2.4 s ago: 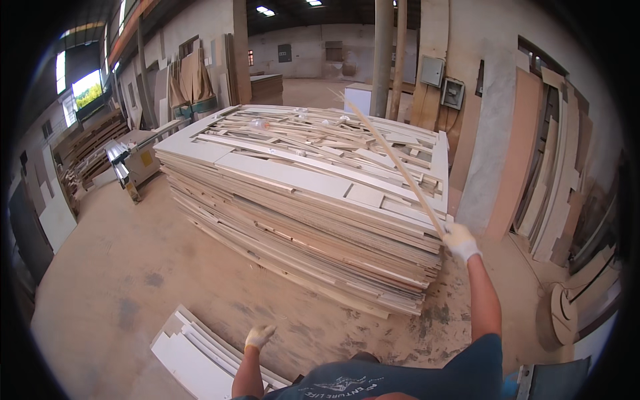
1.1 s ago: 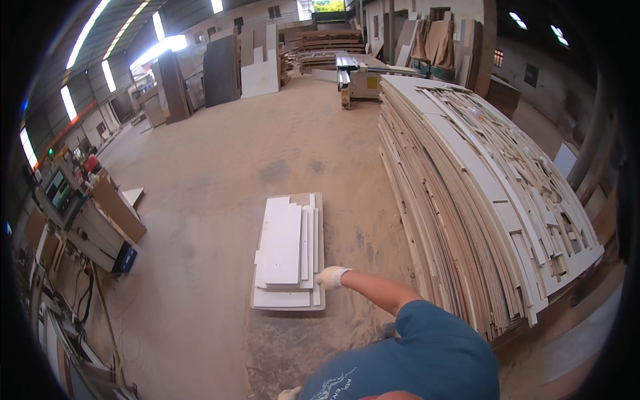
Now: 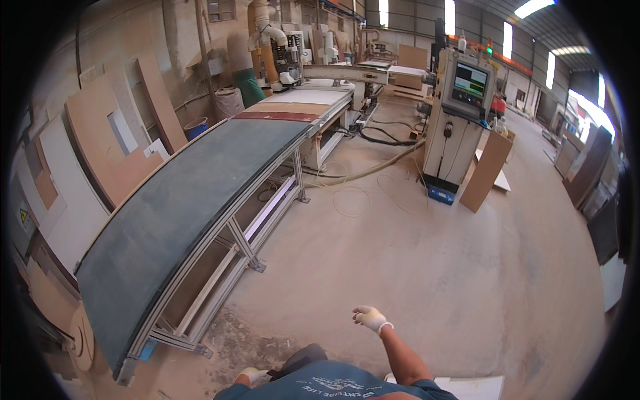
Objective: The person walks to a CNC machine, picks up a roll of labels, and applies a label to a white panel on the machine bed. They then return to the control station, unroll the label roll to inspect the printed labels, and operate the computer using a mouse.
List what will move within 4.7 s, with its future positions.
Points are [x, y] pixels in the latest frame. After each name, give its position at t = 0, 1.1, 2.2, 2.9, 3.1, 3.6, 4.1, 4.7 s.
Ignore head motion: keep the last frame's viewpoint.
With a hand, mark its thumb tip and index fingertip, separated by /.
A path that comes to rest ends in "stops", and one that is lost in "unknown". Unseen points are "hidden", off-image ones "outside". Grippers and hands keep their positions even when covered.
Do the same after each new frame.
roll of white printed labels: hidden hidden [432, 142] [449, 120] [446, 120] stops
left hand: [271, 368]/[269, 376] [380, 235]/[371, 238] [436, 146]/[432, 140] [453, 125]/[450, 116] [450, 123]/[447, 115] [448, 117]/[444, 116] [446, 110]/[444, 118] [442, 108]/[448, 120]
right hand: [358, 316]/[354, 313] [444, 285]/[441, 290] [455, 158]/[453, 160] [452, 120]/[446, 121] [448, 120]/[444, 121] [447, 119]/[446, 117] stops

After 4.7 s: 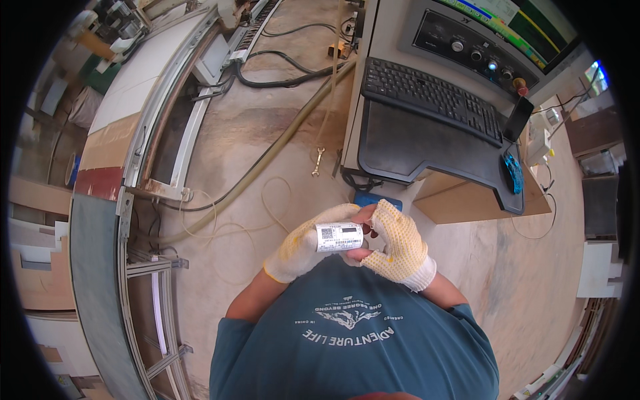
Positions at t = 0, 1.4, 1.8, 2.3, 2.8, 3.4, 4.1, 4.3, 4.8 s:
roll of white printed labels: [339, 237] [342, 239] [337, 240] [340, 242] [339, 245] [350, 256] [345, 251] [341, 248] [334, 251]
left hand: [315, 226]/[361, 216] [334, 252]/[349, 213] [315, 255]/[346, 210] [326, 271]/[341, 208] [340, 271]/[331, 219] [351, 275]/[353, 223] [348, 274]/[348, 221] [345, 278]/[346, 221] [337, 285]/[342, 222]
right hand: [349, 257]/[357, 225] [352, 257]/[357, 225] [350, 256]/[354, 224] [355, 254]/[361, 230] [349, 258]/[348, 230] [363, 261]/[340, 216] [357, 264]/[333, 223] [354, 252]/[341, 224] [351, 252]/[342, 229]

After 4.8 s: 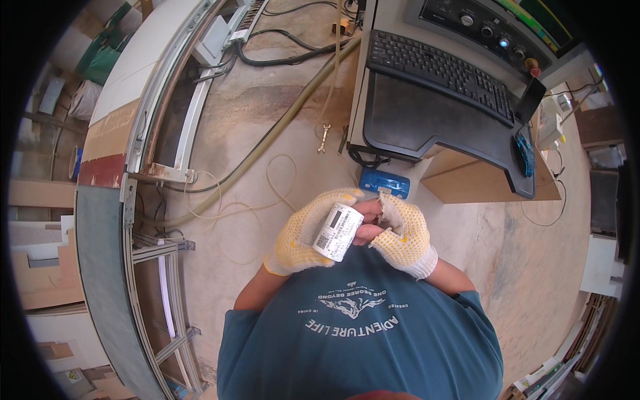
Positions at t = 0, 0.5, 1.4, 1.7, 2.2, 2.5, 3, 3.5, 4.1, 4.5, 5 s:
roll of white printed labels: [338, 231] [348, 230] [351, 236] [349, 236] [350, 241] [349, 241] [347, 240] [344, 246] [350, 241] stops
left hand: [341, 268]/[347, 200] [354, 255]/[351, 199] [354, 256]/[354, 201] [353, 256]/[354, 204] [353, 262]/[356, 207] [354, 268]/[355, 209] [352, 269]/[352, 208] [349, 267]/[352, 212] [354, 265]/[354, 209] stops
right hand: [355, 232]/[347, 208] [362, 236]/[344, 198] [361, 246]/[339, 203] [359, 247]/[336, 207] [357, 255]/[338, 209] [348, 259]/[342, 210] [351, 253]/[342, 209] [353, 252]/[338, 216] [355, 247]/[342, 212] [368, 245]/[333, 213] [371, 244]/[335, 208]

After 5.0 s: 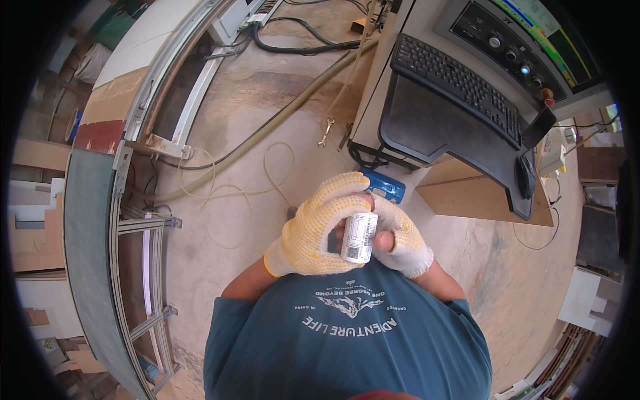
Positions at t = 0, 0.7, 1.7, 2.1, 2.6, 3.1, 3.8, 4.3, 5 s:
roll of white printed labels: [359, 237] [357, 233] [357, 229] [356, 229] [351, 225] [348, 224] [341, 226] [359, 230] [357, 229]
left hand: [357, 257]/[368, 205] [359, 254]/[369, 203] [359, 247]/[367, 200] [358, 251]/[365, 200] [353, 257]/[359, 196] [346, 261]/[356, 195] [341, 232]/[359, 203] [359, 254]/[365, 197] [360, 254]/[364, 200]
right hand: [379, 242]/[343, 202] [376, 241]/[344, 200] [367, 238]/[345, 201] [374, 235]/[341, 203] [371, 221]/[351, 207] [364, 220]/[359, 214] [356, 235]/[362, 224] [372, 241]/[350, 198] [381, 241]/[344, 195]

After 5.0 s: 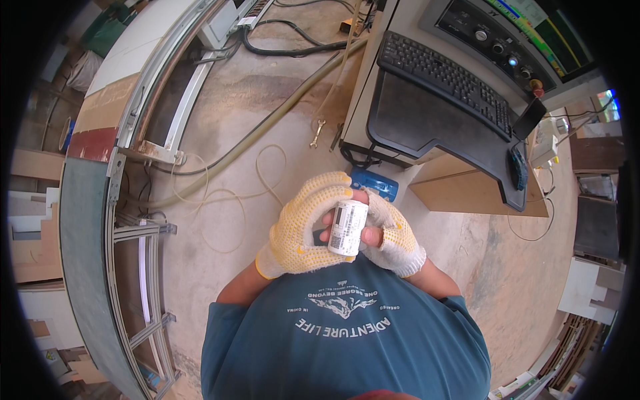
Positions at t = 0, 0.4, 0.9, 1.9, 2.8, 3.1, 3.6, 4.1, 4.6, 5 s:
roll of white printed labels: [347, 227] [349, 226] [350, 228] [319, 215] [180, 176] [175, 104] [197, 21] [211, 17] [193, 14] [174, 25]
left hand: [351, 252]/[352, 198] [351, 248]/[356, 195] [348, 250]/[353, 195] [324, 244]/[320, 183] [188, 201]/[182, 147] [174, 115]/[180, 92] [184, 20]/[208, 20] [209, 16]/[213, 17] [197, 12]/[192, 14] [179, 21]/[171, 26]
right hand: [371, 238]/[333, 194] [372, 237]/[332, 194] [379, 230]/[331, 197] [331, 224]/[329, 196] [195, 164]/[187, 156] [190, 93]/[187, 89] outside outside outside outside

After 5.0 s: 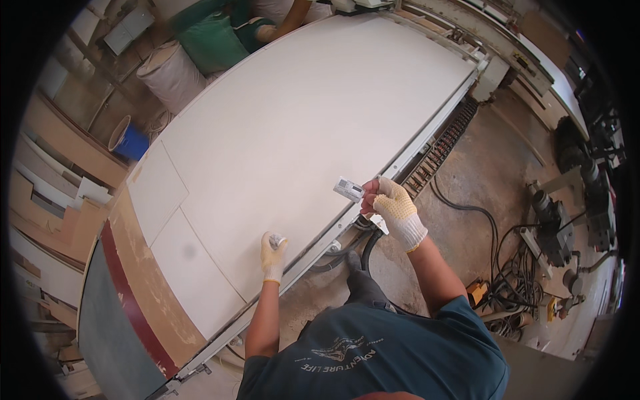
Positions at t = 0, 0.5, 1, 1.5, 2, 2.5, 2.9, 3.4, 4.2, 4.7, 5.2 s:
roll of white printed labels: [276, 241] [287, 188] [293, 204] [295, 202] [297, 199] [293, 166] [313, 186] [299, 206] [301, 208] [306, 202] [309, 202]
single white printed label: [349, 189] [350, 141] [313, 106] [280, 63] [279, 61] [279, 61] hidden hidden hidden hidden hidden
left hand: [286, 241]/[271, 232] [292, 191]/[275, 180] [297, 200]/[283, 190] [295, 198]/[282, 188] [301, 202]/[286, 191] [280, 164]/[297, 152] [301, 178]/[317, 170] [276, 209]/[296, 192] [280, 208]/[299, 194] [285, 203]/[303, 188] [291, 202]/[306, 188]
right hand: [371, 202]/[365, 192] [366, 154]/[363, 150] [331, 113]/[327, 111] [285, 66]/[290, 59] [274, 126]/[269, 123] [319, 165]/[310, 150] [325, 186]/[321, 170] [315, 207]/[316, 193] [316, 210]/[318, 197] [322, 206]/[325, 195] [324, 206]/[327, 194]

